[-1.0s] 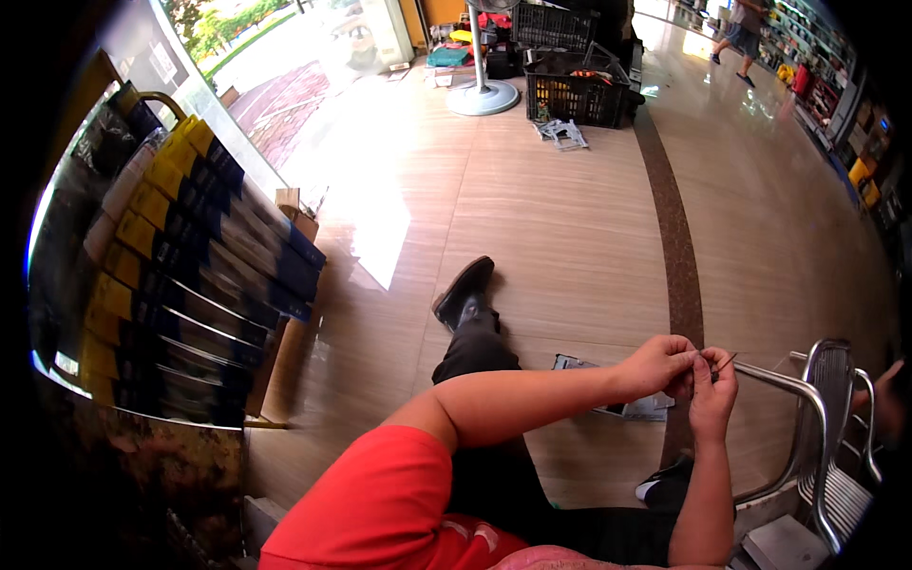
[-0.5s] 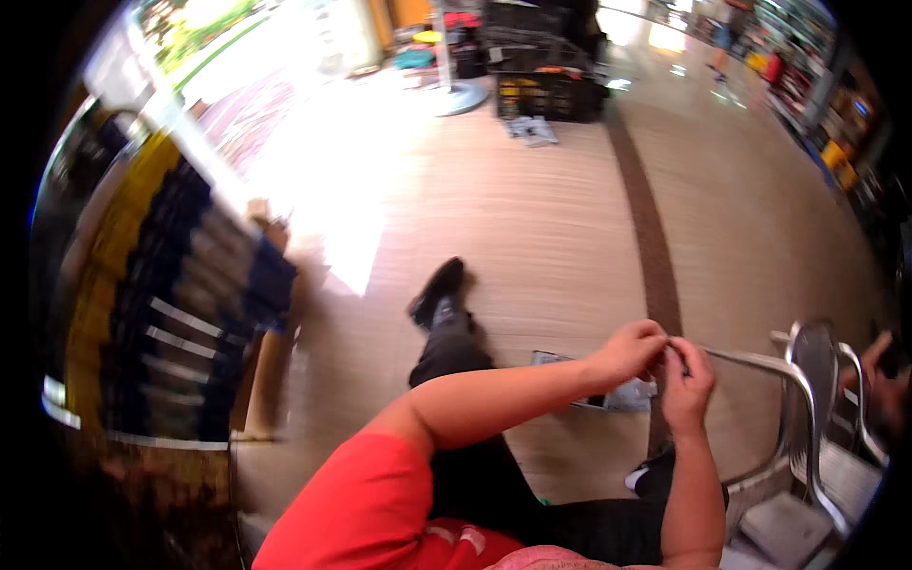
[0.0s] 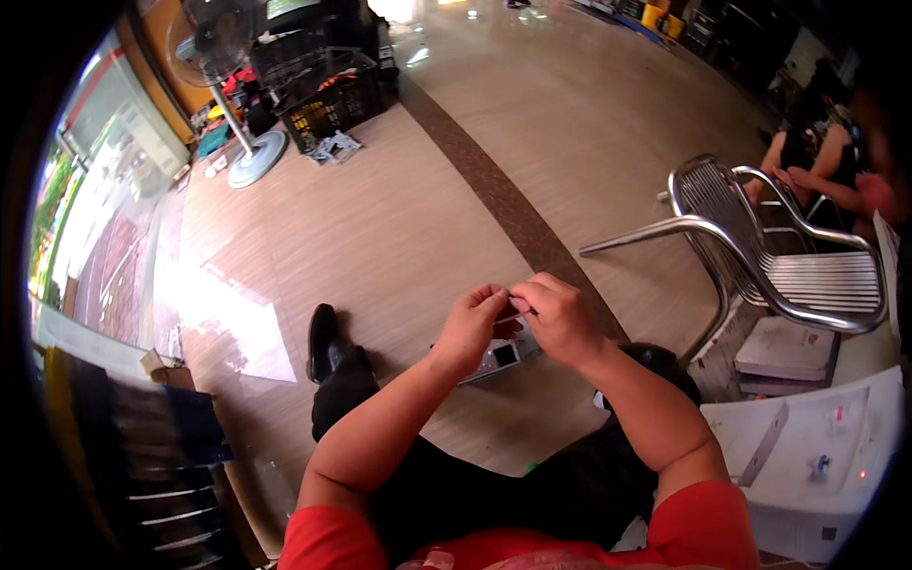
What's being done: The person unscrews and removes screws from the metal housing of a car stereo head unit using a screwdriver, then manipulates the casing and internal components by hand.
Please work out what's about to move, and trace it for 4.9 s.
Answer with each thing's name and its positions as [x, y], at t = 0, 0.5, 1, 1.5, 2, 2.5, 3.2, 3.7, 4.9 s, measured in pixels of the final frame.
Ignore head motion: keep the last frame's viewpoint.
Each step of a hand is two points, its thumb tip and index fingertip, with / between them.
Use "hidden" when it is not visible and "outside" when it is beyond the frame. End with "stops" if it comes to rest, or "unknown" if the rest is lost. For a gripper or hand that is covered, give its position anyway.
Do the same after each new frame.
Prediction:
small thin screwdriver: [522, 305] [522, 310] [505, 313] [514, 305] [513, 304] [515, 301] [510, 299] [502, 297] [562, 323]
left hand: [503, 288]/[510, 299] [503, 292]/[511, 306] [504, 290]/[510, 300] [507, 301]/[518, 294] [507, 305]/[517, 294] [509, 307]/[516, 296] [512, 312]/[518, 294] [515, 318]/[517, 295] [474, 326]/[473, 292]
right hand: [519, 300]/[518, 294] [522, 302]/[518, 297] [517, 306]/[518, 298] [522, 302]/[525, 296] [523, 302]/[527, 298] [525, 299]/[528, 294] [521, 298]/[526, 297] [523, 301]/[526, 300] [574, 335]/[575, 335]

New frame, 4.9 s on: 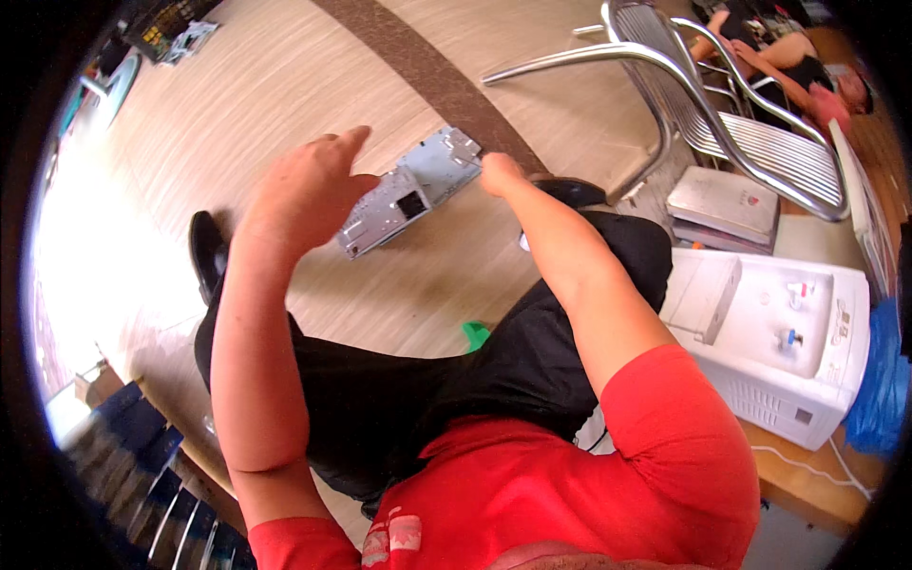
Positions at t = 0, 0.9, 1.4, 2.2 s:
small thin screwdriver: [472, 162] [457, 181] [464, 121] hidden
left hand: [367, 178]/[359, 133] [368, 196]/[364, 157] [363, 186]/[357, 138] [364, 197]/[359, 154]
right hand: [487, 174]/[488, 174] [452, 184]/[455, 183] [471, 139]/[473, 128] [445, 193]/[434, 185]

